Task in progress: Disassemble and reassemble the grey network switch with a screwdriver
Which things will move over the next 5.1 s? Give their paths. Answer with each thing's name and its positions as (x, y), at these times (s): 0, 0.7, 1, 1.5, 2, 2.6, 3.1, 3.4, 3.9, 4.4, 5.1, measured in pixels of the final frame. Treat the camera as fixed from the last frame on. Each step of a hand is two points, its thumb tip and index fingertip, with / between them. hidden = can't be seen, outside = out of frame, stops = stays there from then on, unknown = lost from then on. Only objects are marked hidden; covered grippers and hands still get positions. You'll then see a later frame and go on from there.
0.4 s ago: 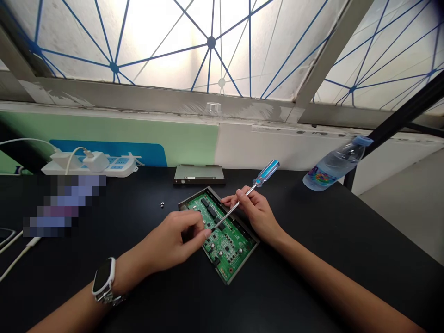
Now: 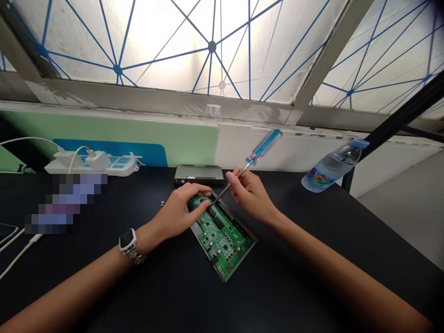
blue-handled screwdriver: (250, 163) (217, 147) (216, 148) (217, 147) stops
left hand: (208, 200)/(213, 194) (210, 188)/(214, 186) (209, 189)/(213, 187) (209, 189)/(210, 188) (207, 193)/(210, 188) (199, 195)/(210, 186) (203, 192)/(211, 186) (205, 190)/(212, 187) stops
right hand: (227, 173)/(234, 185) (205, 167)/(213, 173) (205, 168)/(212, 174) (206, 157)/(224, 164) (209, 154)/(222, 164) (212, 156)/(220, 162) (213, 154)/(215, 161) (213, 150)/(217, 153) (213, 149)/(221, 155) (214, 149)/(223, 154) (214, 150)/(212, 149)

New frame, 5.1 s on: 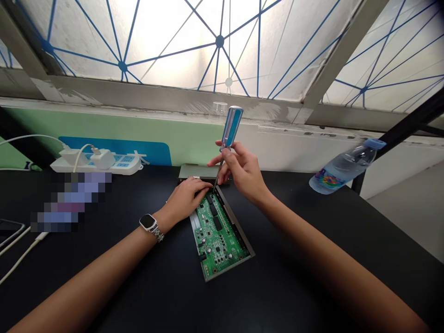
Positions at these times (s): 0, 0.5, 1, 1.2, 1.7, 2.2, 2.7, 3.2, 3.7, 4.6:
right hand: (222, 150)/(219, 148) (219, 153)/(227, 151) (211, 165)/(219, 163) (214, 163)/(215, 169) (211, 167)/(218, 170) (210, 169)/(217, 170) (211, 167)/(217, 168) (210, 169)/(211, 163) (213, 165)/(210, 170) (211, 169)/(215, 172)

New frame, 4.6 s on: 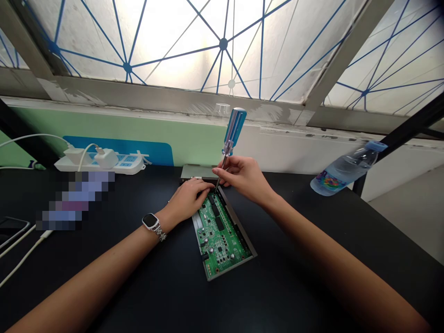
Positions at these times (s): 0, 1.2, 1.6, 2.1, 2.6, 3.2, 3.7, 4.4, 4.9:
blue-handled screwdriver: (228, 147) (258, 192) (255, 195) (257, 194) (258, 194) (258, 194) stops
small silver screw: hidden (214, 210) (212, 211) (213, 209) (210, 206) (210, 206) (192, 203) (170, 200) hidden
left hand: (209, 189)/(217, 188) (209, 214)/(210, 211) (207, 213)/(209, 216) (208, 212)/(209, 216) (205, 208)/(208, 212) (204, 209)/(207, 212) (209, 213)/(215, 218) (168, 198)/(165, 201) (168, 200)/(169, 203)
right hand: (214, 169)/(218, 172) (244, 197)/(251, 193) (243, 200)/(250, 196) (242, 198)/(248, 194) (240, 195)/(243, 196) (242, 194)/(246, 195) (244, 190)/(246, 207) (243, 192)/(248, 207) (241, 194)/(247, 208)

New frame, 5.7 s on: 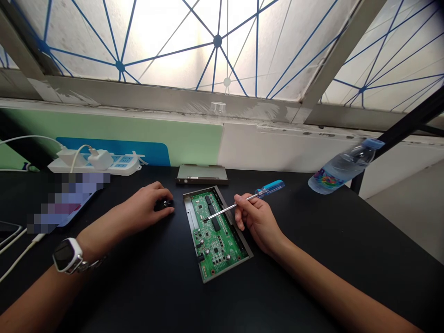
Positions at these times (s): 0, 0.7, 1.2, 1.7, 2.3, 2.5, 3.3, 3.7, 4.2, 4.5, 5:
blue-handled screwdriver: (251, 197) (251, 197) (243, 163) (203, 147) (203, 151) (205, 150) (203, 150) (203, 151) (204, 153) (206, 153) (213, 148)
grey switch chassis with green circuit board: (216, 233) (216, 234) (215, 233) (222, 245) (223, 246) (222, 246) (222, 246) (222, 245) (221, 244) (220, 239) (219, 237)
left hand: (174, 207)/(172, 202) (185, 196)/(189, 192) (191, 194)/(199, 191) (199, 236)/(198, 196) (190, 200)/(194, 203) (191, 200)/(194, 204) (201, 199)/(206, 188) (204, 192)/(210, 192) (196, 200)/(203, 199) (200, 195)/(208, 198) (209, 191)/(217, 183)
right hand: (235, 195)/(241, 208) (237, 194)/(242, 209) (227, 168)/(233, 187) (193, 166)/(202, 174) (193, 172)/(203, 181) (194, 170)/(205, 179) (194, 175)/(201, 182) (189, 161)/(211, 167) (193, 158)/(211, 169) (192, 160)/(210, 169) (203, 151)/(203, 157)

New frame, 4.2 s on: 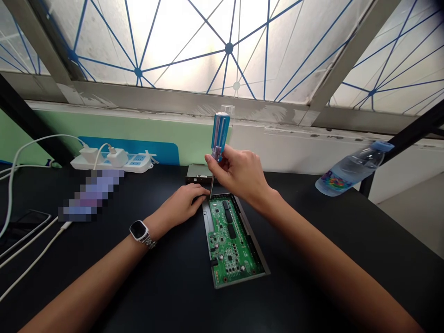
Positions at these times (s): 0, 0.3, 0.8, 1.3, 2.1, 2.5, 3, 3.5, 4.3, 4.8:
blue-handled screwdriver: (217, 153) (219, 153) (226, 148) (224, 148) (227, 150) (226, 149) (224, 149) (227, 148) stops
left hand: (206, 197)/(213, 197) (210, 193)/(217, 196) (219, 189)/(226, 182) (220, 185)/(226, 186) (222, 187)/(221, 188) (225, 187)/(220, 187) (226, 187)/(224, 189) (220, 185)/(222, 186) (222, 185)/(225, 185) (225, 183)/(224, 184)
right hand: (207, 157)/(223, 168) (207, 159)/(223, 167) (217, 151)/(216, 157) (213, 169)/(221, 164) (220, 171)/(219, 171) (221, 172)/(216, 170) (215, 169)/(219, 169) (219, 169)/(216, 168) (218, 171)/(220, 172) (216, 173)/(213, 173)

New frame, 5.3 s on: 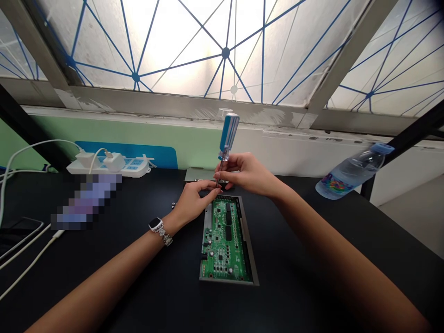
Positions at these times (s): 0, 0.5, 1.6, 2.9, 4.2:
blue-handled screwdriver: (225, 153) (223, 154) (219, 155) (218, 153) (271, 190)
left hand: (221, 190)/(223, 190) (219, 190)/(221, 188) (221, 190)/(222, 193) (211, 190)/(216, 191) (212, 220)/(214, 216)
right hand: (214, 176)/(216, 176) (212, 178)/(208, 176) (211, 180)/(209, 181) (215, 180)/(211, 181) (247, 196)/(255, 195)

